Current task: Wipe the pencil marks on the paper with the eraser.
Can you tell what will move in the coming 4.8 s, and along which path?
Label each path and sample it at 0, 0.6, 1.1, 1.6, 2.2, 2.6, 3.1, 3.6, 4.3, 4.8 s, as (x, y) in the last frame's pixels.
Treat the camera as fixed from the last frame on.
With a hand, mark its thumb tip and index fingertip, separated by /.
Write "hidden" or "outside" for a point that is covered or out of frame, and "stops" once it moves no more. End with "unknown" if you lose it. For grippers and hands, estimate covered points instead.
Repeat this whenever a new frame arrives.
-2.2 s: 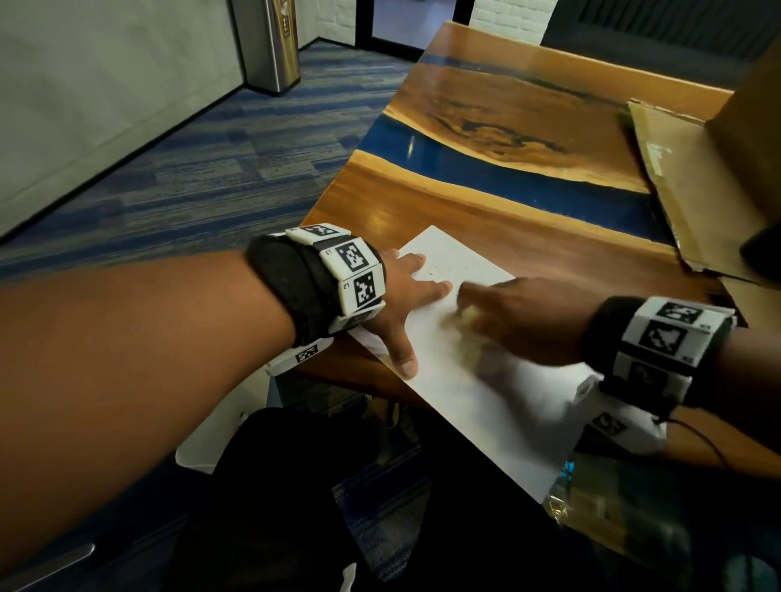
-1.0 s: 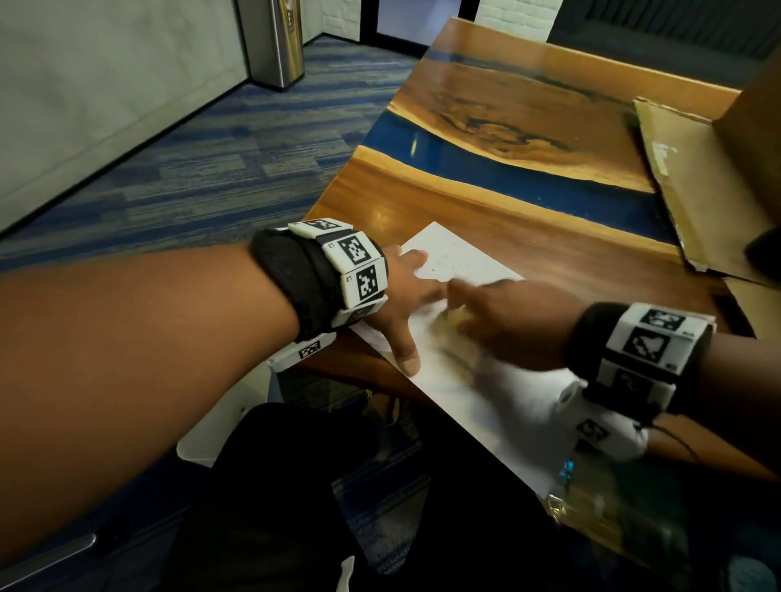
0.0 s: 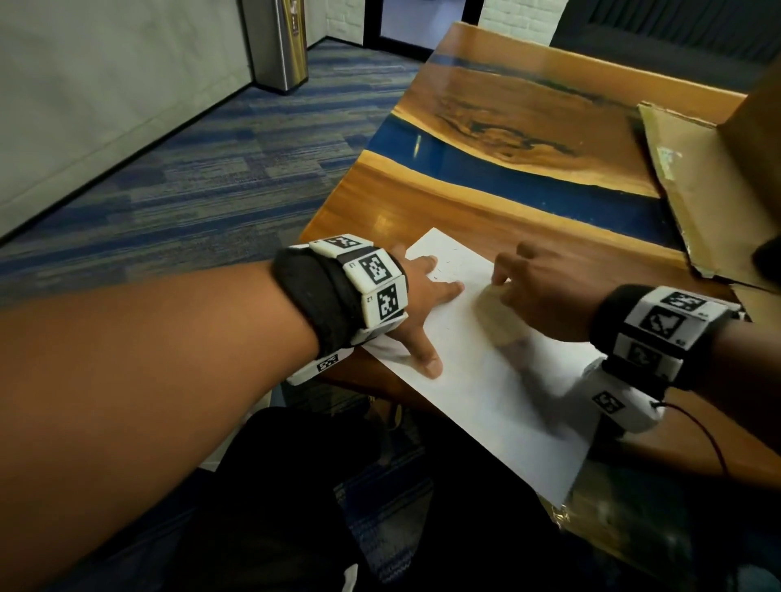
small pale eraser: (500, 289) (495, 292) (465, 333) (499, 292) (477, 326) (507, 294) (465, 354) (495, 315) (509, 293) (486, 317)
right hand: (500, 288)/(497, 280) (496, 293)/(488, 282) (471, 334)/(459, 327) (501, 289)/(492, 283) (488, 321)/(469, 314) (509, 291)/(496, 285) (478, 353)/(464, 349) (501, 308)/(485, 307) (507, 291)/(511, 292) (483, 322)/(481, 319)

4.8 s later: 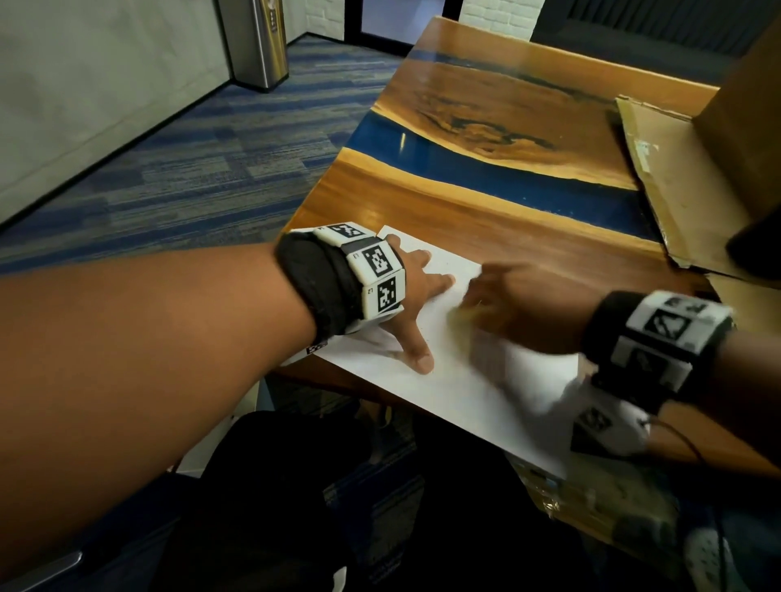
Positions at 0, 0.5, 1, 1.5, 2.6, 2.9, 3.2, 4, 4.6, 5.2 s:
white sheet of paper: (456, 342) (456, 342) (457, 340) (458, 341) (455, 338) (453, 331) (453, 331) (452, 330) (452, 330) (445, 328)
small pale eraser: (467, 314) (481, 300) (501, 293) (462, 345) (494, 307) (479, 316) (479, 311) (454, 348) (447, 347) (447, 357)
left hand: (433, 371)/(453, 272) (431, 370)/(451, 270) (432, 369)/(458, 271) (431, 372)/(459, 272) (423, 366)/(453, 273) (418, 372)/(438, 273) (422, 374)/(439, 272) (418, 375)/(437, 275) (417, 373)/(437, 272) (412, 377)/(421, 281)
right hand: (465, 319)/(463, 315) (478, 300)/(483, 295) (499, 290)/(504, 291) (466, 355)/(470, 350) (491, 314)/(494, 306) (480, 317)/(484, 311) (483, 315)/(478, 310) (470, 350)/(449, 340) (463, 350)/(442, 338) (463, 363)/(439, 347)

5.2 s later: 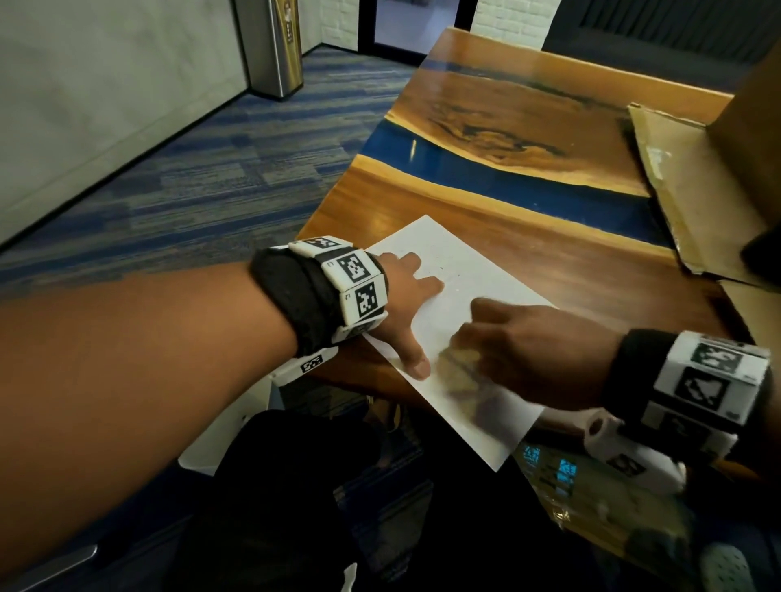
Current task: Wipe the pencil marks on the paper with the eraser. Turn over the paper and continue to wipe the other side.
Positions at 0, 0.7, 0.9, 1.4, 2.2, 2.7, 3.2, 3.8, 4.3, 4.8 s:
white sheet of paper: (456, 330) (456, 330) (457, 331) (455, 331) (452, 329) (452, 325) (455, 329) (456, 327) (436, 325) (430, 323)
small pale eraser: (458, 356) (455, 366) (473, 333) (462, 355) (500, 301) (502, 314) (503, 316) (502, 316) (526, 311) (523, 311)
left hand: (423, 376)/(433, 283) (425, 376)/(436, 284) (427, 375)/(449, 282) (424, 381)/(451, 283) (426, 380)/(445, 288) (461, 421)/(455, 330) (423, 333)/(391, 276) (470, 390)/(477, 326) (438, 340)/(422, 282) (502, 357)/(504, 299)
right hand: (474, 362)/(451, 348) (467, 369)/(449, 359) (483, 335)/(468, 321) (473, 356)/(456, 347) (508, 312)/(502, 307) (517, 313)/(506, 312) (514, 314)/(506, 316) (507, 313)/(504, 312) (534, 306)/(530, 306) (521, 314)/(530, 310)

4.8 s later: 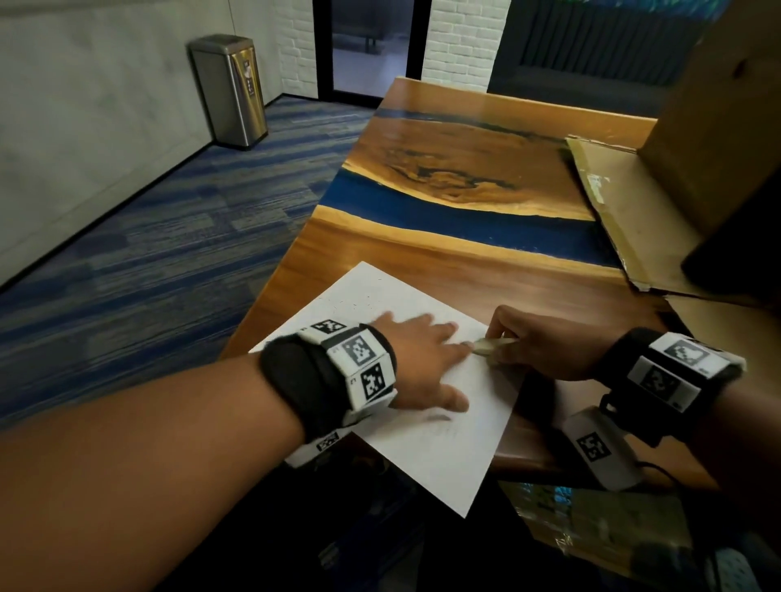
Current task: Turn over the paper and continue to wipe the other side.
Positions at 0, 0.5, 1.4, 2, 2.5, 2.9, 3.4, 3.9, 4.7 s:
small pale eraser: (486, 348) (487, 346) (420, 370) (417, 374) (446, 338) (421, 390) (442, 356) (432, 369) (437, 357)
left hand: (468, 399)/(466, 338) (436, 339)/(422, 305) (396, 411)/(416, 312) (404, 413)/(421, 312) (404, 411)/(426, 315) (403, 413)/(429, 318) (403, 412)/(427, 318) (401, 428)/(421, 326) (396, 433)/(420, 325)
right hand: (483, 351)/(492, 346) (478, 350)/(492, 346) (424, 371)/(420, 360) (420, 373)/(421, 364) (446, 342)/(452, 336) (426, 392)/(423, 382) (444, 359)/(440, 351) (435, 375)/(430, 363) (442, 369)/(432, 349)

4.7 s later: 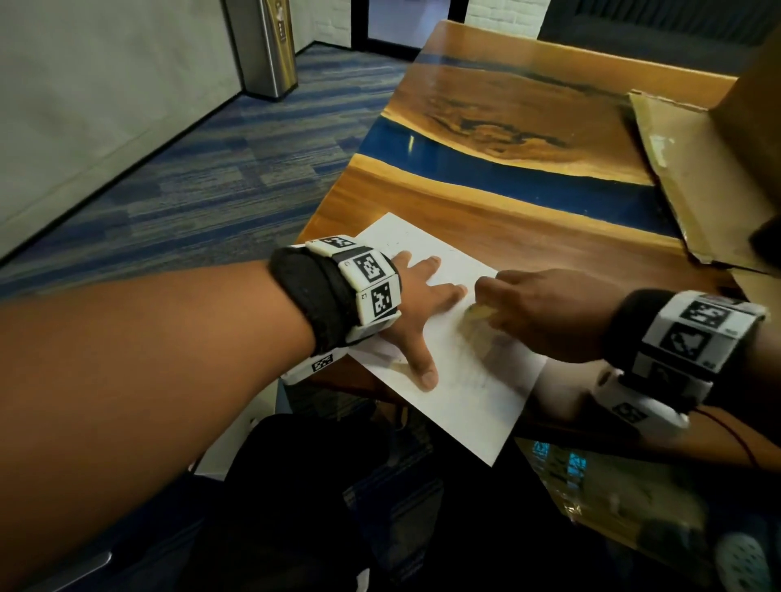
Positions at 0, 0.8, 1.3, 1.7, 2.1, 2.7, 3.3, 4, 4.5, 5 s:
white sheet of paper: (426, 325) (427, 324) (428, 323) (426, 319) (418, 307) stops
small pale eraser: (480, 312) (471, 353) (465, 361) (482, 320) (473, 305) (464, 308) (471, 296) (454, 362) (481, 318) (459, 368)
left hand: (432, 384)/(461, 281) (434, 385)/(464, 278) (434, 384)/(463, 276) (432, 381)/(461, 276) (435, 373)/(442, 280) (433, 380)/(445, 275) (432, 380)/(445, 273) (434, 383)/(446, 273) stops
right hand: (484, 325)/(474, 305) (479, 360)/(462, 348) (476, 366)/(456, 345) (487, 331)/(473, 312) (478, 312)/(464, 295) (469, 314)/(460, 300) (475, 302)/(466, 290) (462, 360)/(438, 354) (486, 323)/(469, 309) (462, 371)/(442, 359)

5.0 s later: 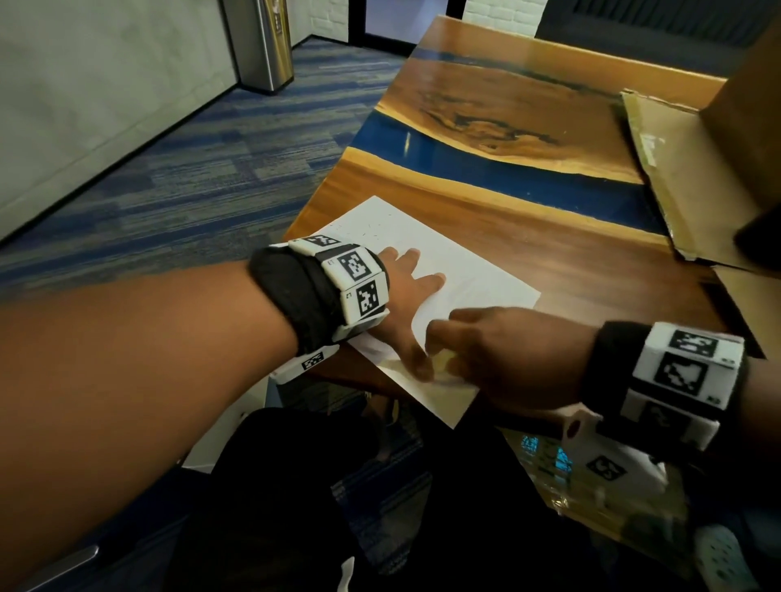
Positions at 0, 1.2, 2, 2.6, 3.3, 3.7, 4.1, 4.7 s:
white sheet of paper: (404, 299) (404, 297) (389, 305) stops
small pale eraser: (444, 359) (486, 313) (490, 309) (475, 295) (471, 299) (467, 297) (440, 337) (435, 337)
left hand: (428, 375)/(440, 266) (442, 369)/(441, 270) (437, 361)/(454, 266) (441, 359)/(446, 261) (430, 364)/(446, 261) stops
right hand: (447, 361)/(428, 350) (485, 317)/(476, 310) (487, 313)/(489, 310) (474, 301)/(481, 296) (470, 306)/(472, 300) (466, 300)/(467, 293) (439, 340)/(434, 331) (431, 340)/(425, 329)

